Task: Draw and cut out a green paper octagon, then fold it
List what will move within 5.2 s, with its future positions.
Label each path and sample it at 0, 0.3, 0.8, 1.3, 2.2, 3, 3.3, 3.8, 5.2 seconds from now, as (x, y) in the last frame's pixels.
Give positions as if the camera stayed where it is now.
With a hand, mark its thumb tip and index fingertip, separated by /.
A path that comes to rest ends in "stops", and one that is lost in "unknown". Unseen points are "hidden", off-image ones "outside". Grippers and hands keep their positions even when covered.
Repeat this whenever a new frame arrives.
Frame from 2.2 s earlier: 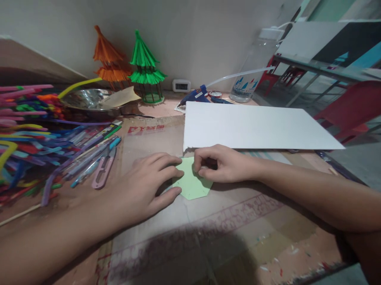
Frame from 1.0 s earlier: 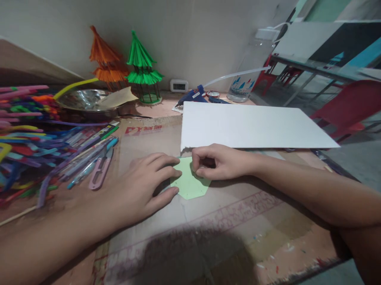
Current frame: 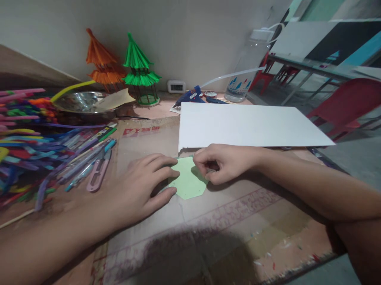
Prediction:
green paper octagon: (188, 177) (188, 177) (188, 178) (187, 178) (187, 178) (187, 178) (187, 178) (189, 179) (189, 169)
small grey eraser: (205, 177) (206, 176) (187, 178) (194, 185) (197, 190) (200, 194) (197, 190) (187, 173) (191, 154)
right hand: (210, 179)/(210, 178) (211, 179)/(212, 179) (189, 177)/(189, 178) (195, 186)/(196, 186) (197, 191)/(199, 192) (200, 194)/(201, 195) (198, 189)/(199, 190) (188, 171)/(188, 173) (193, 150)/(191, 150)

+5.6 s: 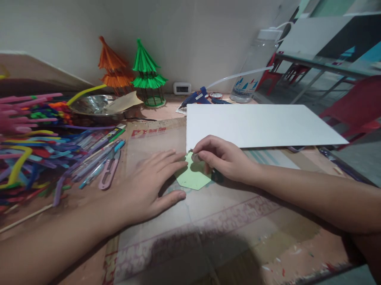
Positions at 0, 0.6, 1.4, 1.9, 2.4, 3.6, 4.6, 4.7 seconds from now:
small grey eraser: (195, 158) (193, 179) (194, 192) (195, 170) (195, 183) (193, 169) (196, 186) (194, 172)
left hand: (183, 192)/(187, 168) (185, 194)/(187, 173) (184, 193)/(187, 174) (184, 193)/(188, 172) (183, 193)/(186, 177) (183, 191)/(189, 177) stops
right hand: (197, 154)/(195, 155) (196, 177)/(193, 181) (199, 191)/(196, 198) (195, 175)/(188, 172) (195, 184)/(192, 182) (194, 168)/(190, 169) (198, 182)/(194, 185) (196, 173)/(191, 174)

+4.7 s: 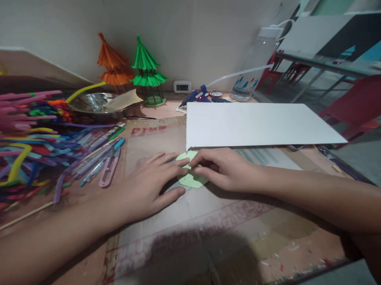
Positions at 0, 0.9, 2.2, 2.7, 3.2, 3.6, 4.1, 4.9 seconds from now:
green paper octagon: (192, 171) (193, 169) (193, 175) (194, 178) (195, 176) (193, 178) (193, 175) (197, 178)
small grey eraser: (194, 170) (197, 166) (198, 147) (190, 167) (201, 141) (194, 160) (193, 157) (196, 155)
left hand: (183, 189)/(191, 173) (181, 188)/(188, 174) (181, 184)/(183, 161) (181, 183)/(188, 178) (179, 183)/(188, 177) (185, 183)/(182, 153) (210, 214)/(218, 202) (196, 199)/(201, 169)
right hand: (196, 172)/(191, 172) (199, 165)/(192, 165) (201, 145)/(196, 143) (193, 165)/(187, 165) (203, 138)/(199, 138) (195, 155)/(193, 153) (192, 154)/(190, 153) (197, 152)/(194, 154)

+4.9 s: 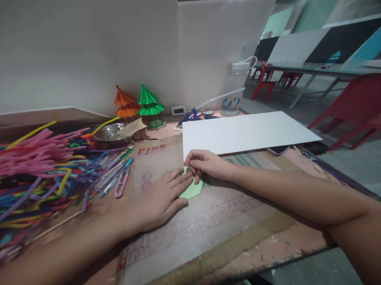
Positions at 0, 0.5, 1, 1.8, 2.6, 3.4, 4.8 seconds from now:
green paper octagon: (190, 186) (180, 173) (178, 171) (172, 172) (183, 182) stops
small grey eraser: (188, 166) hidden hidden hidden (183, 158) (186, 174) (195, 177)
left hand: (189, 203)/(195, 178) (171, 180)/(181, 170) (168, 172)/(174, 166) (178, 184)/(181, 167) (177, 183)/(180, 174) (176, 187)/(180, 175) (175, 186)/(181, 175)
right hand: (189, 164)/(187, 165) (206, 231)/(199, 255) (181, 215)/(166, 198) (177, 177)/(176, 170) (190, 156)/(182, 154) (182, 171)/(184, 171) (195, 122)/(197, 120)

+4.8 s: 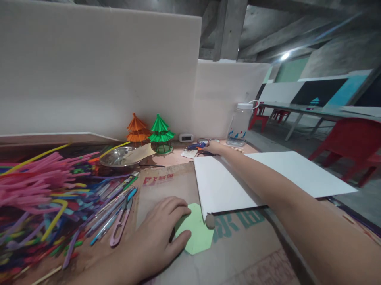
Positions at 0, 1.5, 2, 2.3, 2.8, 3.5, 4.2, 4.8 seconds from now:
small grey eraser: (210, 221) (210, 221) (210, 221) (210, 221) (211, 220) (191, 228) (193, 214) (193, 221)
left hand: (185, 231)/(192, 216) (185, 230)/(192, 216) (186, 228)/(192, 217) (187, 229)/(192, 217) (184, 225)/(193, 220) (184, 223)/(191, 219) (188, 236)/(192, 213) (187, 237)/(194, 214)
right hand: (202, 150)/(204, 148) (204, 148)/(205, 144) (231, 216)/(213, 185) (218, 184)/(209, 180) (213, 224)/(209, 221) (197, 226)/(194, 230) (196, 211)/(189, 209) (198, 224)/(194, 226)

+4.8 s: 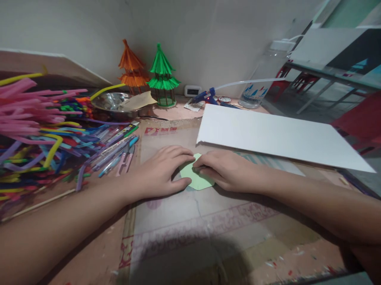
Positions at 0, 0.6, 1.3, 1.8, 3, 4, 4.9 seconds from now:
small grey eraser: (196, 169) (195, 187) (194, 186) (201, 174) (210, 170) (203, 156) (207, 171)
left hand: (190, 180)/(197, 164) (190, 181)/(196, 163) (190, 182)/(196, 163) (188, 182)/(195, 164) (188, 181)/(194, 164) (187, 177)/(197, 179) (188, 177)/(196, 180)
right hand: (201, 171)/(197, 172) (200, 188)/(196, 190) (202, 191)/(196, 192) (205, 175)/(202, 176) (215, 170)/(209, 176) (215, 157)/(203, 158) (214, 171)/(206, 176)

